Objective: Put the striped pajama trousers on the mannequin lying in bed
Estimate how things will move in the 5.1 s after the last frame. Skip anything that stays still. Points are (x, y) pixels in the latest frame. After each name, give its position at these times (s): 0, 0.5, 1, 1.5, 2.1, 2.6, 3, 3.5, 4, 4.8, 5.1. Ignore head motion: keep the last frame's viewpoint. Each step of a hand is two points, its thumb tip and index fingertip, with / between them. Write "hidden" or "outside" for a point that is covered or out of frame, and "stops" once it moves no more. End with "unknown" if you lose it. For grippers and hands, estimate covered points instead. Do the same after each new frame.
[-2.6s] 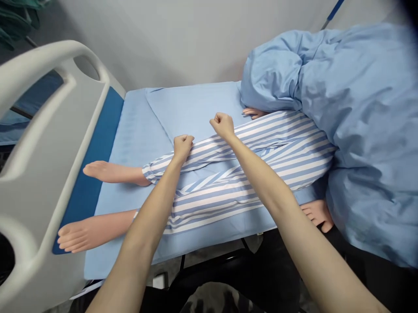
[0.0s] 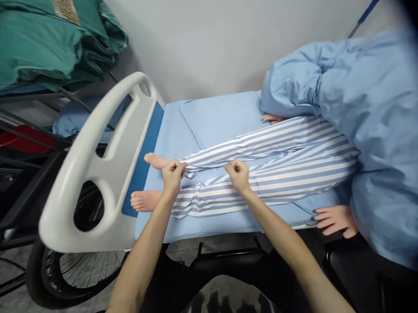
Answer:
blue-and-white striped pajama trousers: (268, 170) (257, 177) (258, 178) (254, 175) (249, 175) (244, 175) (247, 171) (252, 171) (257, 172) (256, 173) (253, 175)
left hand: (186, 163)/(179, 173) (188, 187)/(182, 194) (205, 175)/(198, 184) (212, 168)/(208, 176) (235, 167)/(232, 175) (266, 162)/(263, 170) (267, 165)/(264, 172) (263, 168)/(258, 174) (186, 176)/(180, 184) (191, 180)/(187, 187) (210, 172)/(205, 180)
right hand: (225, 162)/(234, 171) (190, 183)/(204, 190) (207, 172)/(215, 178) (241, 166)/(248, 172) (271, 158)/(279, 163) (272, 161)/(278, 167) (308, 147)/(315, 154) (306, 155)/(304, 159) (306, 157)/(306, 161) (210, 177)/(218, 181) (214, 174)/(221, 177)

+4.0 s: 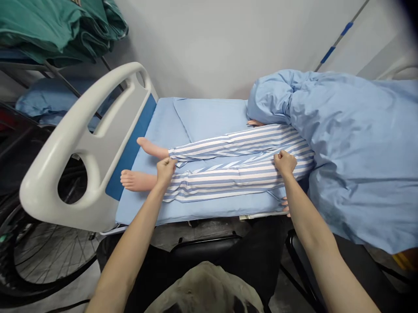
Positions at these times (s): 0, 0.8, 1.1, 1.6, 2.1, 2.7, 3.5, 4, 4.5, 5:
left hand: (176, 162)/(170, 168) (180, 167)/(175, 172) (198, 160)/(193, 166) (203, 163)/(198, 169) (226, 161)/(224, 167) (233, 156)/(229, 162) (244, 163)/(241, 165) (262, 164)/(259, 168) (262, 166)/(259, 168) (191, 159)/(186, 164)
right hand: (277, 155)/(277, 159) (198, 165)/(205, 169) (202, 163)/(207, 165) (224, 161)/(229, 164) (233, 154)/(235, 159) (249, 157)/(252, 164) (264, 158)/(269, 163) (269, 155)/(275, 160) (283, 151)/(287, 155) (282, 153)/(287, 156)

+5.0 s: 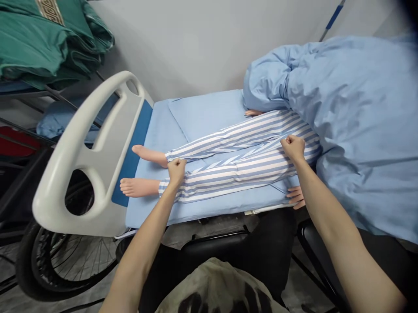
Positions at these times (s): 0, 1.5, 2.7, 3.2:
blue-and-white striped pajama trousers: (238, 156) (227, 163) (230, 161) (231, 157)
left hand: (186, 161)/(181, 167) (202, 158)/(201, 166) (231, 154)/(231, 164) (235, 158)/(231, 166)
right hand: (284, 141)/(289, 145) (206, 158)/(211, 163) (246, 138)/(252, 148) (284, 142)/(287, 147)

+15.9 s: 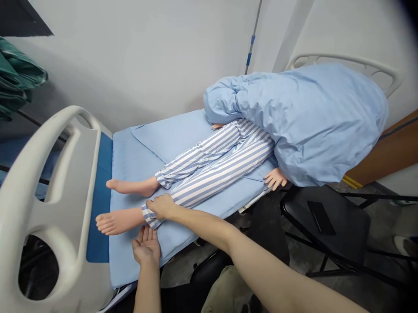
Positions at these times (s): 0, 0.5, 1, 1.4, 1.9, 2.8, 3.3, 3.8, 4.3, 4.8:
blue-and-white striped pajama trousers: (212, 170) (202, 164) (185, 154) (184, 148) (204, 169) (206, 163) (190, 146) (199, 164) (218, 166) (219, 164)
mannequin's left leg: (189, 193) (184, 180) (173, 154) (169, 146) (190, 188) (187, 182) (186, 149) (179, 173) (199, 191) (201, 191)
left hand: (134, 235)/(144, 226) (133, 233)/(143, 228) (132, 239)/(142, 226) (134, 239)/(140, 226) (120, 248)/(144, 223) (140, 235)/(144, 234) (142, 236)/(143, 242) (141, 236)/(141, 247) (141, 234)/(145, 239) (144, 234)/(148, 232)

